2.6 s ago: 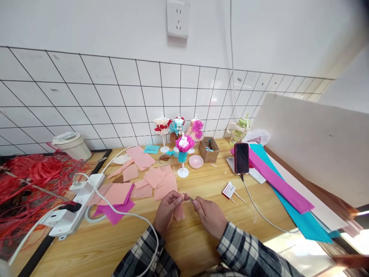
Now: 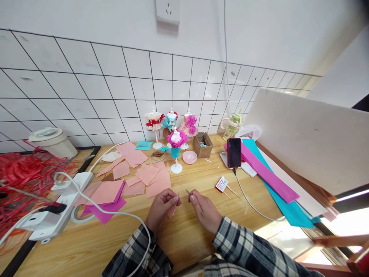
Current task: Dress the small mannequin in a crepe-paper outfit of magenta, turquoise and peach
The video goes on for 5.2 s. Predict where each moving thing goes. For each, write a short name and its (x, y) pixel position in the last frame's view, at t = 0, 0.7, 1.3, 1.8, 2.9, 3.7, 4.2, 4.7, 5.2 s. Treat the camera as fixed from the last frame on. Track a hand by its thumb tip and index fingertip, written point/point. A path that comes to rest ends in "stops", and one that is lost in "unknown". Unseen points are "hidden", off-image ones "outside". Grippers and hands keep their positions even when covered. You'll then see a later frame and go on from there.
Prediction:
gathered peach crepe-paper piece: (172, 209) (176, 201) (181, 201) (180, 199) (182, 198) hidden hidden hidden (183, 204)
black thread snips: (189, 195) (187, 198) (188, 196) (187, 193) (196, 192) (209, 194) stops
left hand: (180, 198)/(176, 200) (182, 198)/(179, 201) (184, 201)/(183, 200) (183, 201)/(183, 200) (184, 200)/(184, 201) (182, 198)/(182, 199) (184, 201)/(184, 201) stops
right hand: (190, 196)/(188, 201) (185, 202)/(187, 204) (185, 201)/(186, 206) (185, 201)/(186, 208) (188, 201)/(190, 212) (223, 192)/(223, 187) (225, 187)/(223, 190) (223, 186)/(217, 180) (189, 205)/(193, 197)

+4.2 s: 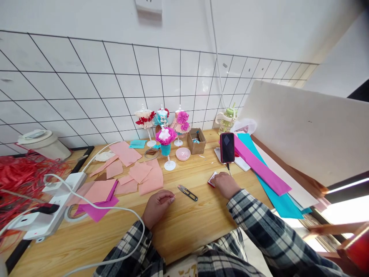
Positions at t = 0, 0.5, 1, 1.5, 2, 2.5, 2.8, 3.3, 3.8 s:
left hand: (175, 198)/(175, 198) (174, 198)/(175, 198) (172, 200)/(173, 201) (176, 202)/(178, 201) (175, 203)/(176, 202) (176, 204)/(178, 204) (176, 208)/(178, 206) (175, 205)/(176, 207) (175, 204)/(175, 205)
right hand: (217, 183)/(215, 186) (214, 182)/(209, 177) (175, 203)/(182, 194) (175, 205)/(175, 199) (175, 207)/(174, 200) (175, 204)/(177, 202) (176, 204)/(178, 204) (174, 205)/(180, 205) (174, 207)/(178, 203)

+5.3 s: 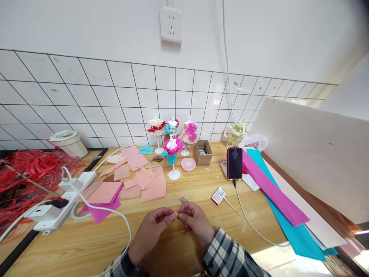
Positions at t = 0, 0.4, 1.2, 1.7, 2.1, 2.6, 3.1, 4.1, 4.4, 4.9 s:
gathered peach crepe-paper piece: (175, 215) (175, 218) (170, 211) (175, 234) (173, 219) (156, 244) (164, 245) (173, 227) (170, 225) (169, 231)
left hand: (175, 216)/(176, 217) (172, 221)/(176, 226) (171, 209)/(170, 209) (175, 231)/(177, 234) (173, 221)/(174, 221) (173, 228)/(174, 228) (168, 223)/(176, 228) (177, 218)/(177, 222) (173, 216)/(174, 222) (169, 212)/(169, 216)
right hand: (178, 216)/(181, 213) (177, 218)/(175, 215) (172, 216)/(172, 218) (177, 224)/(179, 225) (175, 224)/(177, 228) (171, 226)/(172, 219) (174, 234)/(175, 230) (178, 214)/(178, 212) (174, 222)/(176, 221) (175, 221)/(173, 221)

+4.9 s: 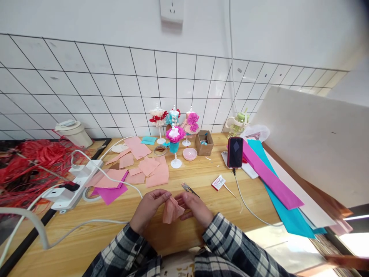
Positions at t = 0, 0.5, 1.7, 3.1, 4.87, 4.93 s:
gathered peach crepe-paper piece: (172, 210) (172, 208) (170, 196) (176, 208) (197, 213) (197, 214)
left hand: (172, 194)/(172, 197) (168, 193)/(167, 193) (161, 188)/(162, 188) (176, 198)/(176, 196) (181, 155)/(178, 153) (181, 154)/(179, 154)
right hand: (178, 201)/(175, 202) (184, 192)/(179, 199) (173, 210)/(169, 198) (178, 203)/(176, 190) (199, 204)/(198, 198) (199, 206)/(198, 199)

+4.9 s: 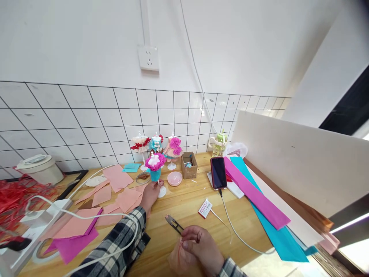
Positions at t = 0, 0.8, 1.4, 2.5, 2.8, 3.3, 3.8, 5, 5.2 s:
gathered peach crepe-paper piece: (181, 258) (143, 221) (150, 216) (145, 221) (146, 220) (151, 220) (150, 219) (144, 218) (145, 218)
small mannequin in magenta and turquoise paper: (155, 173) (153, 181) (149, 193) (148, 198) (151, 198) (156, 199) (152, 199) (143, 201) (142, 201)
right hand: (182, 246)/(183, 236) (151, 203)/(164, 199) (159, 197)/(170, 199) (160, 202)/(158, 199) (160, 203)/(159, 197) (162, 202)/(166, 201) (163, 204)/(166, 208) (162, 212)/(164, 215) (165, 211)/(166, 214)

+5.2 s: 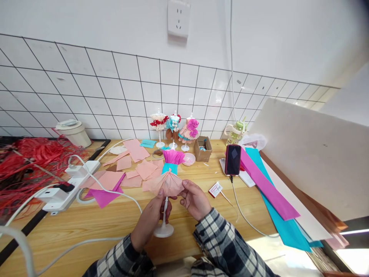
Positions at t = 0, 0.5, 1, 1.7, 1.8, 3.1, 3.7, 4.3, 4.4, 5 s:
gathered peach crepe-paper piece: (165, 185) (166, 185) (167, 194) (170, 197) (171, 196) (162, 186) (162, 183) (170, 172) (179, 162) (183, 157)
small mannequin in magenta and turquoise paper: (170, 168) (172, 171) (178, 175) (184, 176) (185, 175) (173, 171) (170, 169) (172, 158) (183, 151) (185, 147)
left hand: (165, 191)/(175, 202) (173, 197)/(172, 202) (174, 200)/(175, 206) (172, 201)/(175, 207) (174, 201)/(175, 208) (164, 193)/(168, 213) (170, 200)/(169, 200) (175, 187)/(175, 183) (168, 191)/(167, 181) (156, 189)/(156, 190)
right hand: (184, 182)/(183, 185) (188, 182)/(186, 176) (174, 194)/(168, 189) (171, 195)/(169, 192) (172, 194)/(169, 186) (176, 189)/(176, 195) (181, 190)/(180, 197) (170, 194)/(168, 198) (178, 183)/(175, 187) (182, 174)/(181, 178)

